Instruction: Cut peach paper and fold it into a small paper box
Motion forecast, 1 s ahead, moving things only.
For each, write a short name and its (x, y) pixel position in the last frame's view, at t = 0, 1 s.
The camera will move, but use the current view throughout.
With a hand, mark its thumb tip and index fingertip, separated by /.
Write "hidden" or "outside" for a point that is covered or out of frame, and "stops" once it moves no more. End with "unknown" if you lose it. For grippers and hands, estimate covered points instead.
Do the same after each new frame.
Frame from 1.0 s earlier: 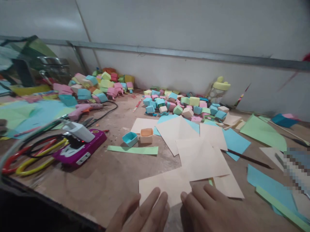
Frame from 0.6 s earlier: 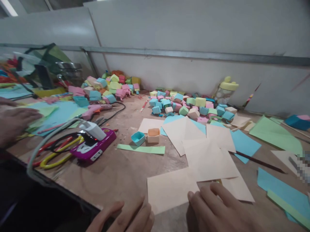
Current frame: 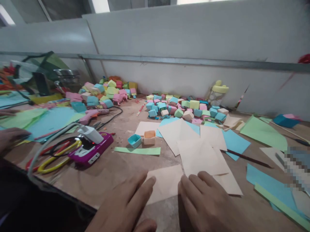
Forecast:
peach paper sheet with creases: (166, 183) (191, 154)
left hand: (151, 224)/(151, 184) (189, 145)/(188, 144)
right hand: (188, 193)/(181, 195) (220, 166)/(209, 162)

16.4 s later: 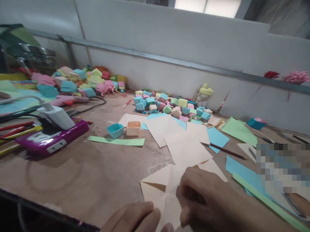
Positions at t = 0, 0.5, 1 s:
peach paper sheet with creases: (167, 195) (169, 195) (166, 187)
right hand: (191, 205)/(192, 202) (207, 199)/(192, 199) (193, 191)/(177, 184)

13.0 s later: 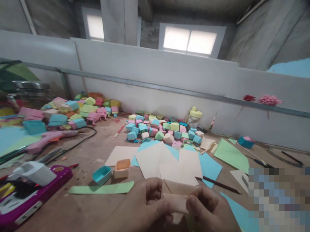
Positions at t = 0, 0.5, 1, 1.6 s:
peach paper sheet with creases: (177, 197) (175, 201) (176, 202) (177, 204)
left hand: (174, 205)/(170, 203) (170, 217)/(175, 205) (172, 207)/(168, 212) (178, 212)/(177, 209)
right hand: (187, 195)/(191, 211) (183, 196)/(185, 212) (180, 200)/(186, 212) (180, 198)/(184, 209)

